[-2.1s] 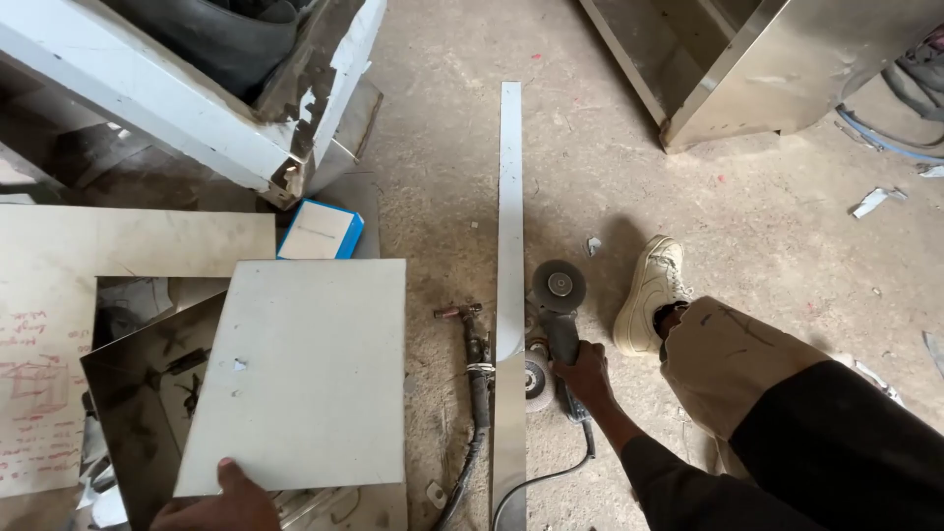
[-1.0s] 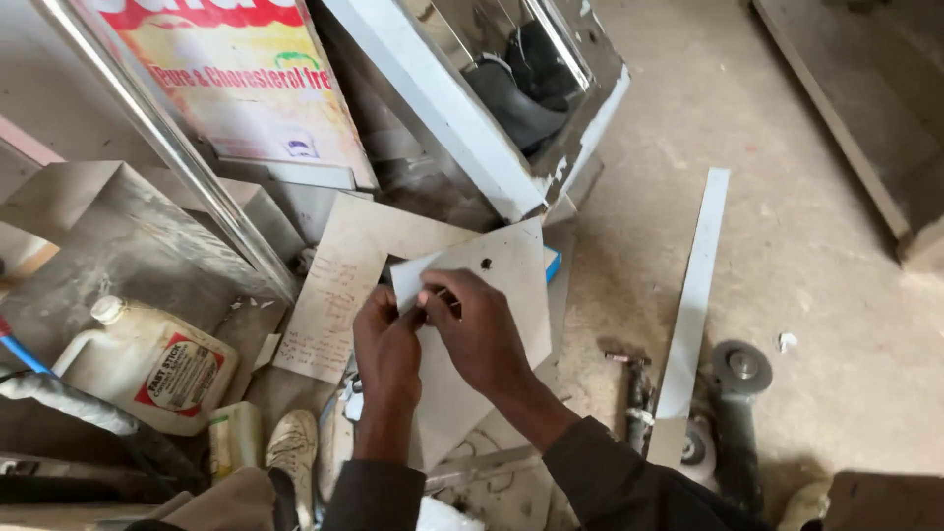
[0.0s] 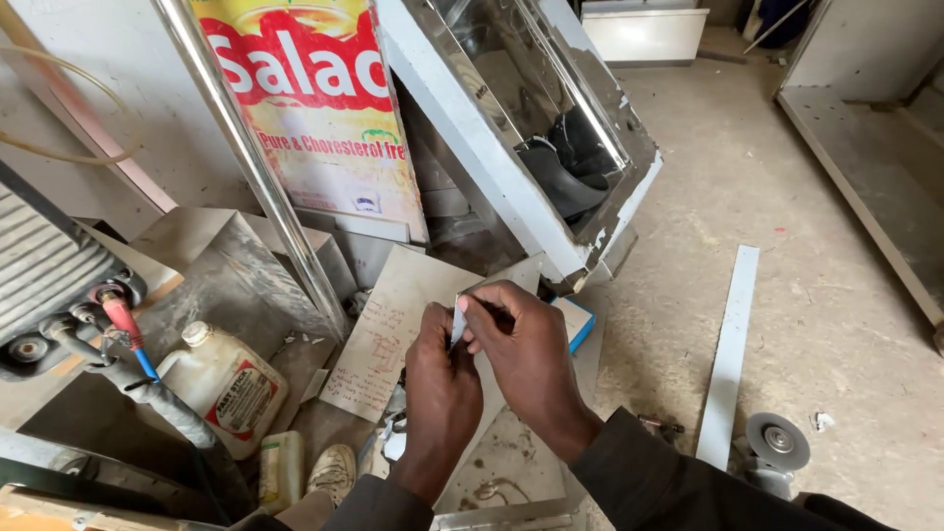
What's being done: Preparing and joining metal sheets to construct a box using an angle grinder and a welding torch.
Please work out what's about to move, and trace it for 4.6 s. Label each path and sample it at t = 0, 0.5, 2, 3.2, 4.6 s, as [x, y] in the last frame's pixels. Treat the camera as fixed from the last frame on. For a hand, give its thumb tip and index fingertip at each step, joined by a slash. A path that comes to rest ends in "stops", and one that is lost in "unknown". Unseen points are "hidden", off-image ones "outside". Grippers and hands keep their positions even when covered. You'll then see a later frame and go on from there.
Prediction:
square steel sheet with red writing: [490, 376] [501, 381] [473, 327] [501, 341] [284, 339]
pale protective plastic film: [487, 369] [498, 374] [475, 327] [508, 333] [340, 359]
left hand: [457, 345]/[457, 350] [469, 342]/[470, 345] [439, 292]/[432, 310] [476, 298]/[491, 294] [184, 319]/[172, 348]
right hand: [463, 302]/[461, 313] [478, 293]/[478, 314] [488, 326]/[491, 338] [470, 304]/[490, 333] [770, 196]/[761, 197]

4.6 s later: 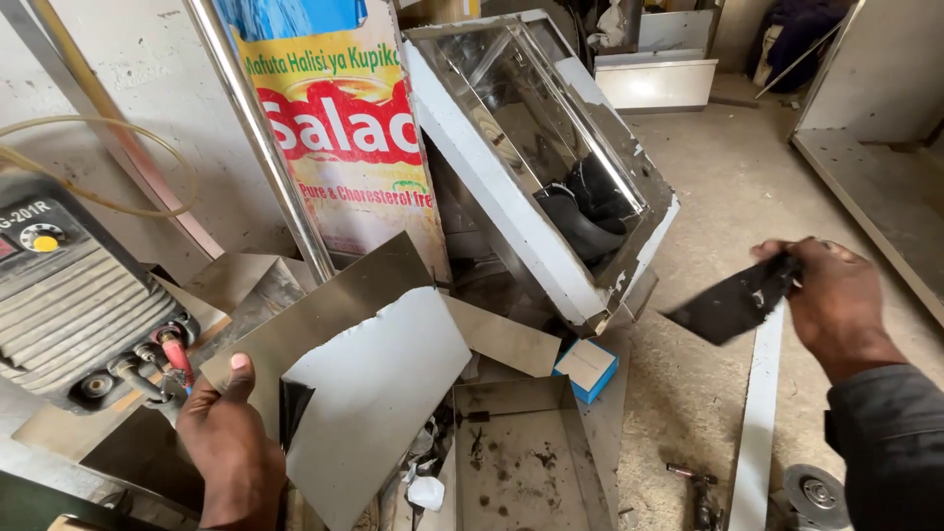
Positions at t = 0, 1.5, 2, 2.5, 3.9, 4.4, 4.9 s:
square steel sheet with red writing: [325, 376] [345, 301] [373, 343] [449, 412] [524, 494] [520, 465] [516, 459]
left hand: [239, 356]/[229, 383] [193, 350]/[175, 345] [215, 368]/[211, 353] [316, 369]/[317, 375] [464, 432]/[444, 422] [471, 414]/[449, 406] [469, 421]/[450, 409]

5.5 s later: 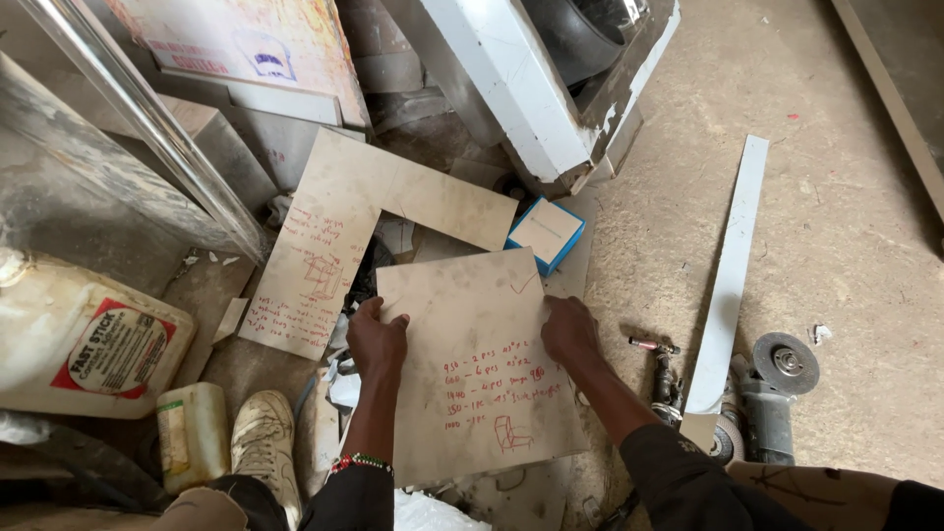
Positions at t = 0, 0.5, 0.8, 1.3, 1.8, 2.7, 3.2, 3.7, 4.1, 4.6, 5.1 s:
left hand: [405, 316]/[378, 300] [401, 313]/[378, 298] [398, 311]/[377, 296] [396, 312]/[376, 297] [392, 311]/[376, 296] [395, 312]/[381, 294] [396, 306]/[380, 292] [388, 312]/[373, 301] [383, 313]/[370, 298] stops

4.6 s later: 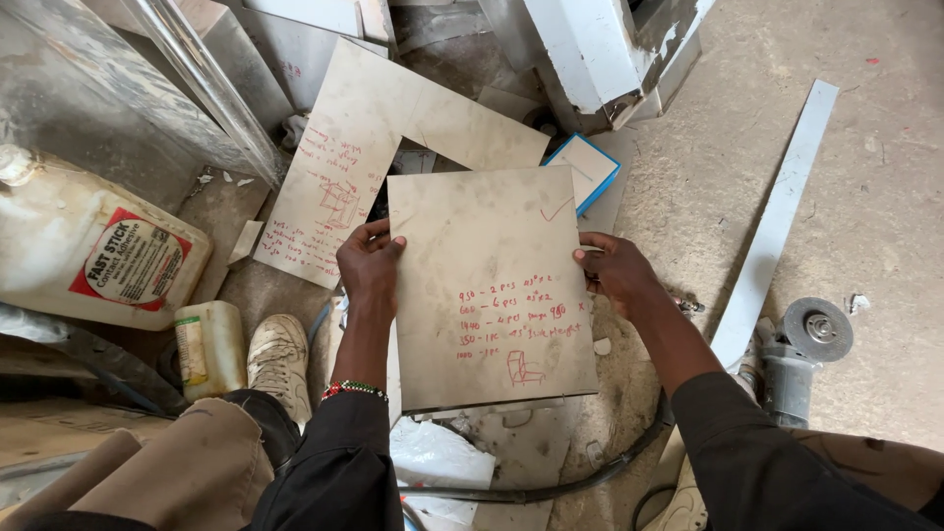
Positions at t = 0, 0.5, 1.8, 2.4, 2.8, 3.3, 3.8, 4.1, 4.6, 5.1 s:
square steel sheet with red writing: [488, 286] [488, 288] [488, 290] [492, 297] [496, 300] [496, 300] [496, 300] [526, 300] [550, 369] [536, 307]
left hand: [403, 239]/[393, 223] [400, 244]/[391, 228] [403, 245]/[394, 229] [406, 249]/[396, 242] [409, 249]/[399, 242] [408, 250]/[399, 245] [409, 250]/[398, 245] [420, 264]/[405, 257] [521, 331]/[500, 329] [460, 296]/[467, 289]
right hand: [575, 251]/[570, 239] [573, 252]/[568, 240] [569, 254]/[567, 241] [570, 250]/[574, 237] [572, 255]/[577, 242] [572, 253]/[575, 238] [572, 251]/[575, 238] [595, 234]/[592, 218] [511, 312]/[509, 303] [716, 175]/[734, 166]

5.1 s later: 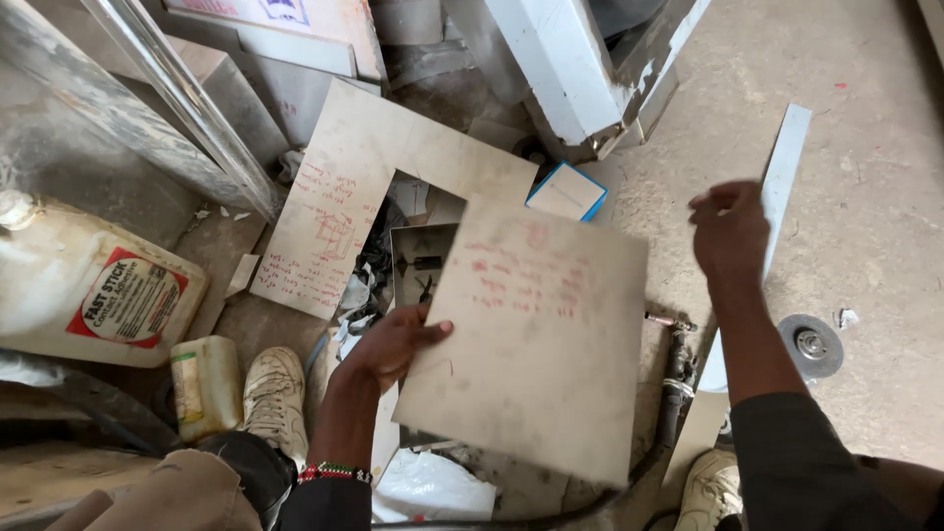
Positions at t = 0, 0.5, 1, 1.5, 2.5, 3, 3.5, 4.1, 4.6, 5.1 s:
square steel sheet with red writing: [531, 336] [496, 319] [492, 330] [488, 322] stops
left hand: [456, 328]/[463, 319] [436, 329]/[429, 327] [414, 341]/[400, 330] [409, 339]/[396, 327] stops
right hand: [699, 202]/[715, 194] [569, 282]/[582, 270] [562, 289]/[573, 274] stops

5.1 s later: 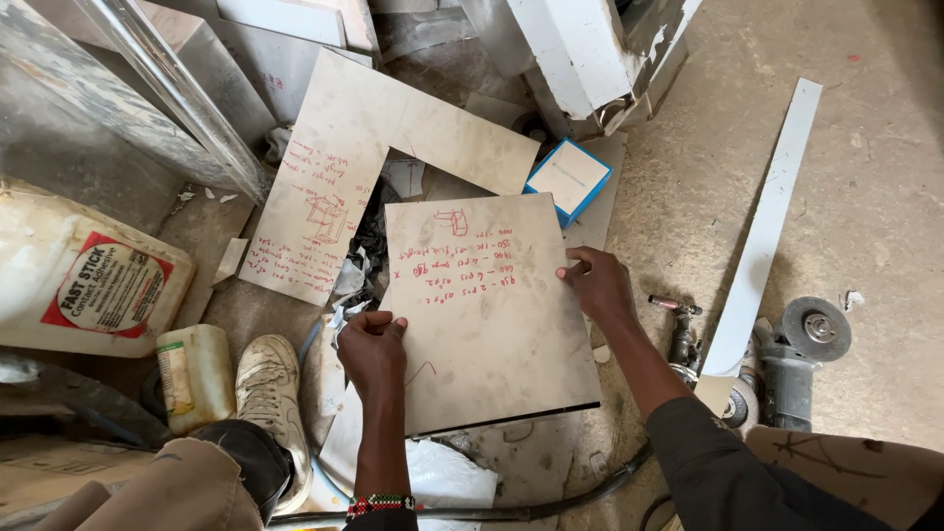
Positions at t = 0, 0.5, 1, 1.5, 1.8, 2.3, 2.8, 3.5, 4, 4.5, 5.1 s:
square steel sheet with red writing: [485, 307] [465, 312] [479, 353] [490, 307] [458, 326] [475, 323] [472, 314] [480, 317] stops
left hand: [402, 321]/[391, 319] [365, 260]/[343, 275] [444, 229]/[437, 215] [314, 269]/[358, 276] [355, 267]/[359, 273] [398, 235]/[400, 250] [400, 230]/[386, 237] [418, 230]/[407, 240] [415, 228]/[419, 231] [418, 227]/[407, 238] [414, 230]/[407, 243]
right hand: [560, 271]/[569, 254] [574, 283]/[578, 286] [584, 247]/[577, 245] [638, 284]/[631, 290] [599, 350]/[593, 357] [600, 325]/[591, 308] [590, 320]/[587, 303] [574, 329]/[582, 307] [580, 330]/[582, 309] stops

